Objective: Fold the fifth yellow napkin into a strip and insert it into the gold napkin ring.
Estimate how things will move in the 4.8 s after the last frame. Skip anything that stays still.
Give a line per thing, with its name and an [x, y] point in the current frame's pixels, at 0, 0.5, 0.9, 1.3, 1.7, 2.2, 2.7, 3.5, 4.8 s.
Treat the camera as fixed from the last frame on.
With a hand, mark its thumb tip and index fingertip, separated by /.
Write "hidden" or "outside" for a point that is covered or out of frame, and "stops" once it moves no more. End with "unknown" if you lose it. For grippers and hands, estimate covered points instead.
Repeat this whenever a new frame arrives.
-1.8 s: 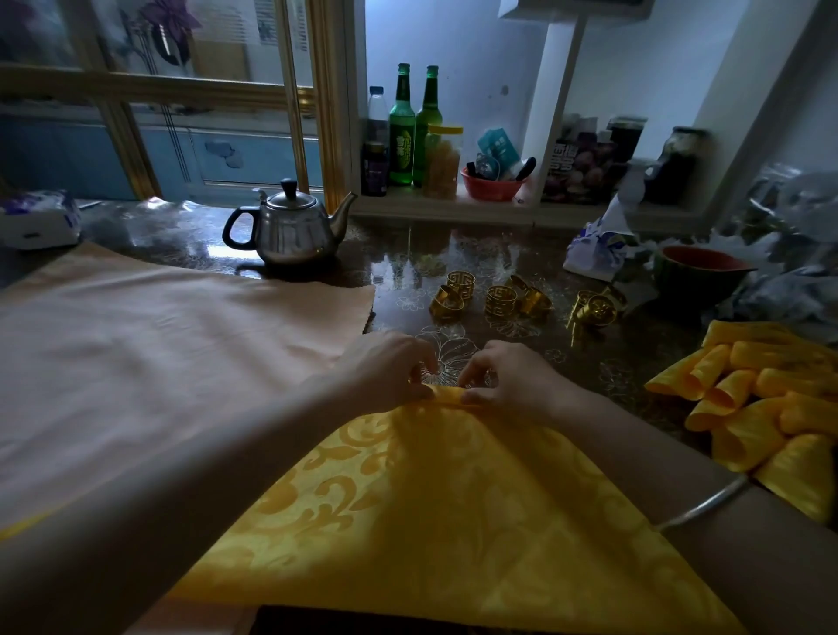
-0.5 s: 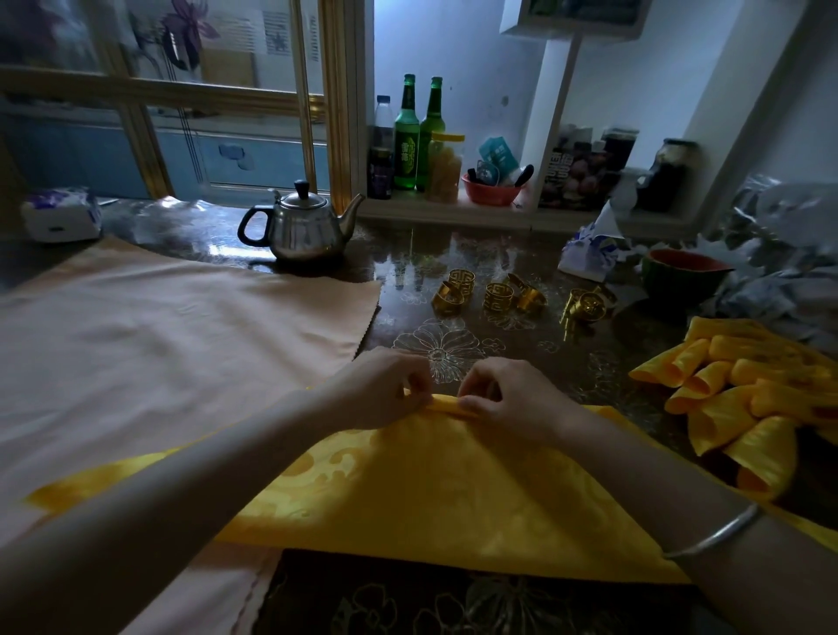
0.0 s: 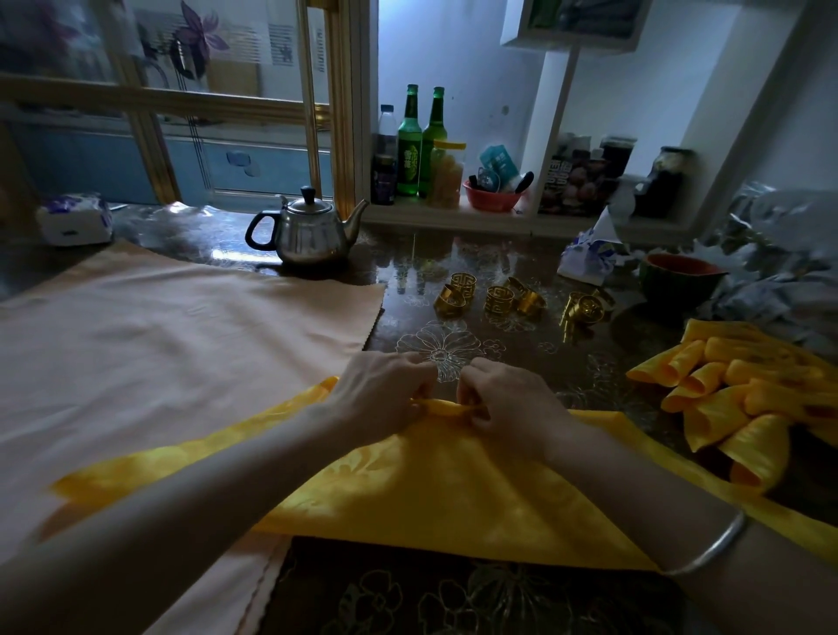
yellow patterned napkin: [443, 474] [442, 478] [439, 485] [437, 490] [439, 495] [442, 504] [437, 503] [438, 520] [439, 548]
left hand: [428, 395]/[430, 387] [423, 408]/[429, 390] [423, 427]/[421, 417] [405, 433]/[424, 423] [419, 445]/[421, 419] [407, 468]/[422, 458] [403, 467]/[418, 455] [418, 489]/[415, 462] [365, 539]/[373, 525]
right hand: [464, 406]/[457, 395] [461, 418]/[456, 403] [463, 437]/[465, 424] [461, 435]/[456, 420] [467, 446]/[462, 433] [464, 471]/[461, 453] [472, 476]/[461, 457] [474, 508]/[464, 485] [509, 562]/[493, 535]

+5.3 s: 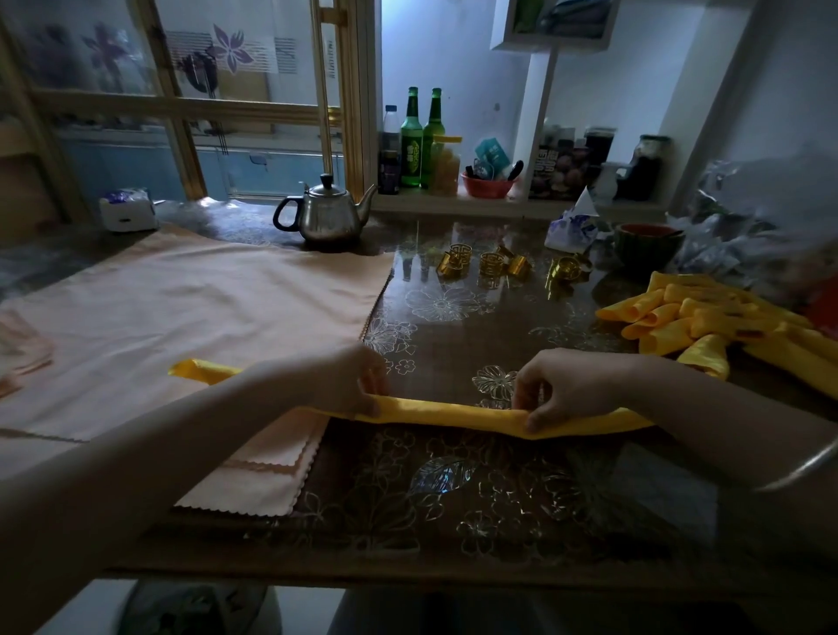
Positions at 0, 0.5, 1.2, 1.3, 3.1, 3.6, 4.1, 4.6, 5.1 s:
yellow patterned napkin: [448, 415] [450, 357] [453, 352] [455, 355] hidden [477, 378] [531, 383] [529, 373] [538, 375]
gold napkin ring: [567, 270] [567, 270] [567, 270] [567, 270] [567, 270] [549, 288] [616, 343] [678, 386] [590, 378]
right hand: [521, 422]/[506, 408] [516, 368]/[507, 370] [491, 324]/[482, 332] [491, 331]/[484, 338] [544, 297]/[542, 268] [546, 285]/[543, 277] [602, 356]/[608, 317] [660, 403]/[659, 363] [579, 388]/[573, 341]

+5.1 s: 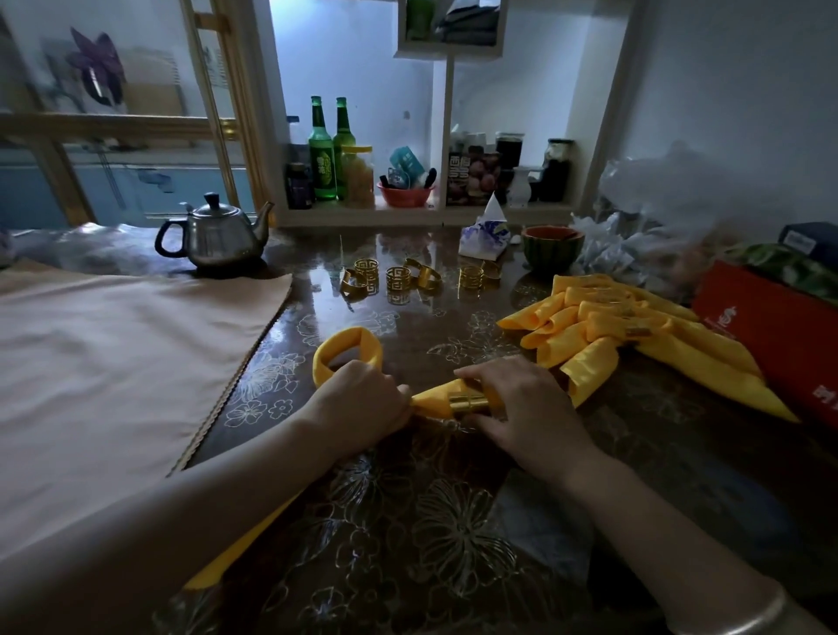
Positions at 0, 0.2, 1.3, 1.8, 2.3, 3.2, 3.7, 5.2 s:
yellow patterned napkin: [422, 403] [419, 400] [348, 396] [349, 385] [357, 391] [365, 391] [364, 385] [367, 398]
gold napkin ring: [470, 403] [445, 392] [350, 380] [359, 375] [360, 380] [371, 379] [367, 372] [368, 389]
left hand: [422, 396]/[400, 383] [420, 390]/[393, 383] [362, 405]/[359, 378] unknown
right hand: [462, 414]/[454, 364] [448, 406]/[437, 357] [372, 411]/[357, 369] [371, 413]/[378, 372] [372, 416]/[376, 372] [386, 413]/[386, 365] [372, 409]/[385, 358] [371, 428]/[377, 371]

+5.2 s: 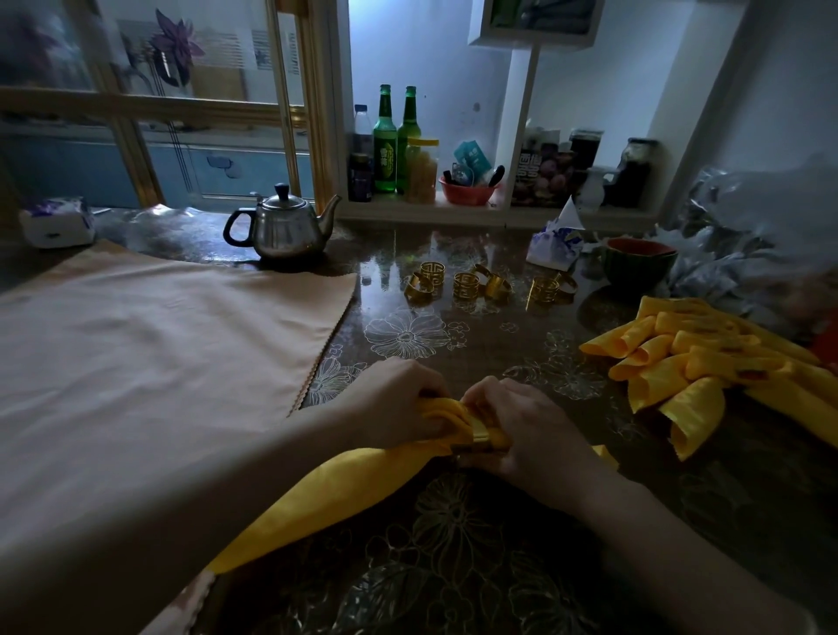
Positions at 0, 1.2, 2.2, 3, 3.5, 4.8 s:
yellow patterned napkin: [448, 426] [450, 436] [424, 422] [436, 426] [449, 425] [450, 423]
gold napkin ring: [475, 433] [463, 436] [444, 428] [449, 427] [466, 427] [472, 427]
left hand: [453, 419]/[448, 407] [466, 453]/[457, 413] [423, 442]/[426, 397] [431, 423]/[434, 410] [468, 442]/[462, 403] [425, 432]/[434, 403]
right hand: [453, 460]/[460, 397] [489, 456]/[479, 421] [466, 426]/[460, 398] [470, 433]/[463, 418] [476, 440]/[470, 423] [465, 444]/[462, 392]

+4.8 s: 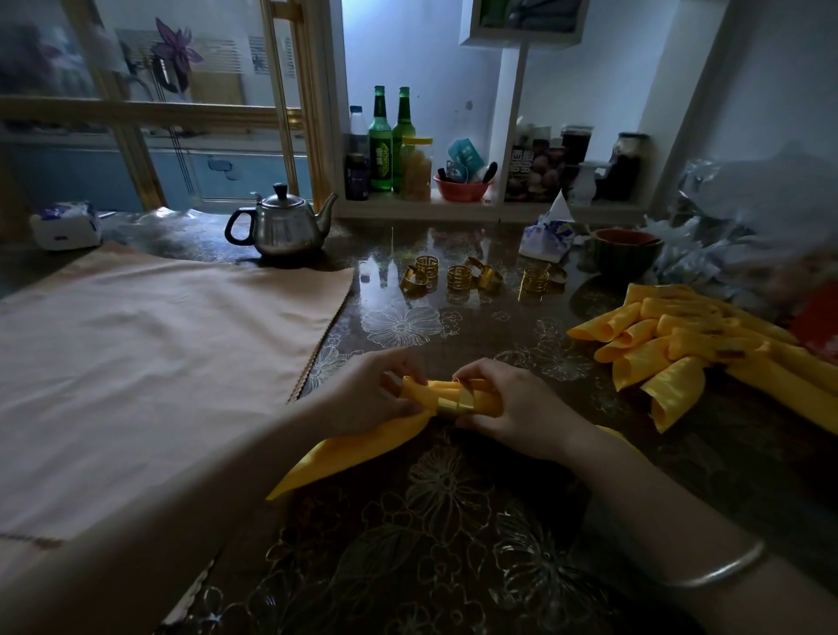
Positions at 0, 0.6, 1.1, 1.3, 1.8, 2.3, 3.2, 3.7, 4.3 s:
yellow patterned napkin: [439, 397] [502, 398] [631, 380] [654, 382] [666, 397] [682, 395] [670, 378] [692, 376] [692, 376]
gold napkin ring: [458, 399] [564, 411] [784, 396] [805, 383] [813, 388] [786, 375] [799, 368] [797, 372] hidden
pink napkin: [151, 356] [151, 356] [151, 356] [151, 356] [151, 356] [151, 356] [151, 356] [151, 356] [109, 369]
left hand: [418, 411]/[426, 384] [510, 410]/[495, 380] [701, 413]/[660, 365] [733, 403]/[694, 347] [773, 393]/[754, 356] [752, 377]/[727, 362] [735, 387]/[705, 355] [448, 386]/[456, 382] [166, 542]/[183, 487]
right hand: [456, 421]/[453, 374] [544, 427]/[536, 372] [736, 416]/[732, 362] [764, 408]/[743, 357] [808, 399]/[819, 378] [786, 397]/[779, 384] [789, 392]/[808, 357] [505, 386]/[482, 359] [230, 466]/[222, 459]

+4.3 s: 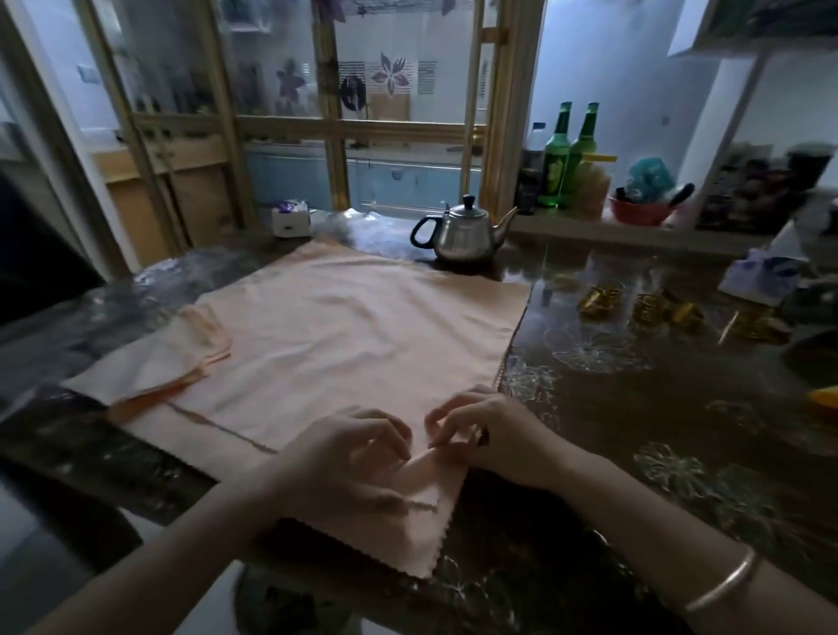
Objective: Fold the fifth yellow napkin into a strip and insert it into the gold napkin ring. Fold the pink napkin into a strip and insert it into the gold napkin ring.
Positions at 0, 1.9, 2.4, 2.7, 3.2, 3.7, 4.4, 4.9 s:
pink napkin: [351, 343] [542, 422] [448, 418] [433, 418] [472, 396] [480, 351] [524, 366] [595, 430]
left hand: [412, 504]/[411, 459] [475, 330]/[467, 342] unknown
right hand: [441, 450]/[434, 442] [602, 382]/[605, 387] [512, 347]/[532, 354] [522, 350]/[535, 353] [532, 329]/[545, 331] [530, 317]/[547, 323] [631, 358]/[637, 377] [697, 410]/[705, 426]

